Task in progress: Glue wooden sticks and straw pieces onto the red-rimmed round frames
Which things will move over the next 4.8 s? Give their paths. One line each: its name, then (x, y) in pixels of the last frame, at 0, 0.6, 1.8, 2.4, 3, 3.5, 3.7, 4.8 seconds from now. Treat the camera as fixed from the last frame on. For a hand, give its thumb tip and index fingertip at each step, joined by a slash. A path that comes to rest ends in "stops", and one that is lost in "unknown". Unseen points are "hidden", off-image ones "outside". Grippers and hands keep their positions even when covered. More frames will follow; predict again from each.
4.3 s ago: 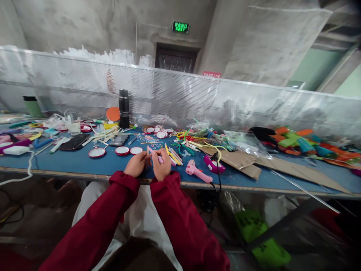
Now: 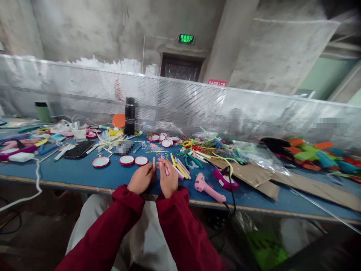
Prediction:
left hand: (156, 167)/(155, 173) (156, 167)/(160, 171) (155, 169)/(155, 175) (157, 176)/(155, 176) (158, 175)/(156, 176) (157, 168)/(157, 175) (156, 169)/(158, 174) (155, 175)/(158, 174)
right hand: (162, 163)/(158, 161) (157, 165)/(155, 166) (157, 163)/(156, 167) stops

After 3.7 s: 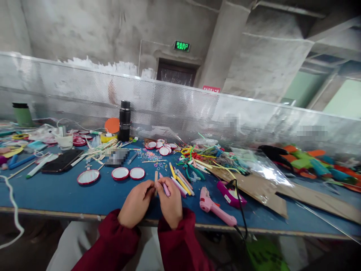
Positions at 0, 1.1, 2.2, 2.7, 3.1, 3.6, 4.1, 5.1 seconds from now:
left hand: (154, 187)/(157, 193) (153, 195)/(156, 193) (153, 195)/(153, 196) (154, 189)/(156, 196) (154, 189)/(156, 195) (154, 189)/(155, 195) (154, 190)/(155, 195) (155, 186)/(156, 194)

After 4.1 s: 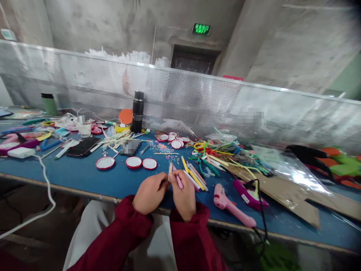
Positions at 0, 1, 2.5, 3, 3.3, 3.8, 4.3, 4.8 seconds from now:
pink marker pen: (179, 179) (177, 180) (183, 179) (182, 180) (183, 185) stops
right hand: (171, 174)/(171, 179) (171, 175)/(169, 179) (180, 174)/(178, 171) (180, 175)/(178, 172) (182, 179)/(179, 179) (179, 179)/(176, 181) stops

